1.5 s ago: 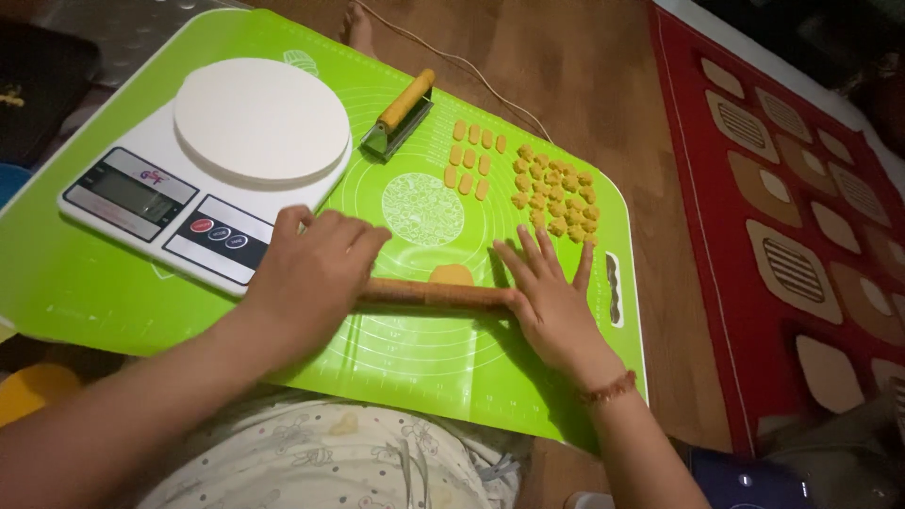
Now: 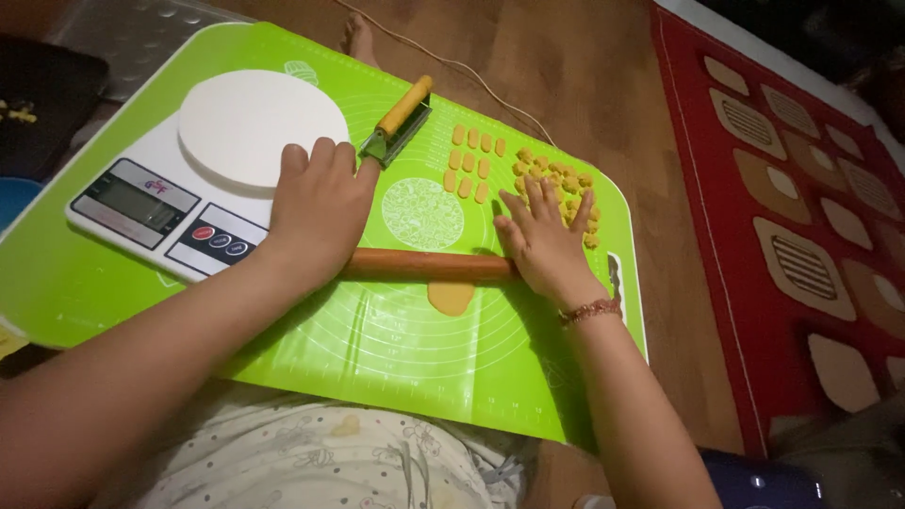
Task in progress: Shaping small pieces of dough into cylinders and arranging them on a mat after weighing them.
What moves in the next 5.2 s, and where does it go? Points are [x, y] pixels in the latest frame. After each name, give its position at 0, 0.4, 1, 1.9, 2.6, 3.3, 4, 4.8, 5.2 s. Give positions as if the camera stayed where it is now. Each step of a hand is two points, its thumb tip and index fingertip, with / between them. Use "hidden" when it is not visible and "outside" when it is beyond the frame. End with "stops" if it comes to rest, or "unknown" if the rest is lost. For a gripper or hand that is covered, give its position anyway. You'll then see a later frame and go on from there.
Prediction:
wooden rolling pin: [424, 266] [431, 295] [429, 273] [432, 279] [440, 335] [456, 384] stops
yellow-handled metal dough cutter: [400, 122] [400, 122] [400, 122] [400, 122] [400, 122] [400, 122] [403, 104] [441, 279] [441, 280]
left hand: [347, 192]/[362, 177] [358, 248]/[373, 232] [361, 204]/[374, 191] [384, 224]/[396, 207] [381, 376]/[389, 332] [385, 234]/[395, 189] [389, 123]/[374, 106] [405, 266]/[413, 256] [407, 261]/[414, 253]
right hand: [497, 219]/[500, 196] [499, 283]/[500, 242] [499, 240]/[500, 207] [508, 247]/[504, 214] [523, 377]/[530, 332] [427, 272]/[430, 208] [443, 320]/[454, 253] [489, 306]/[486, 266] [488, 302]/[485, 265]

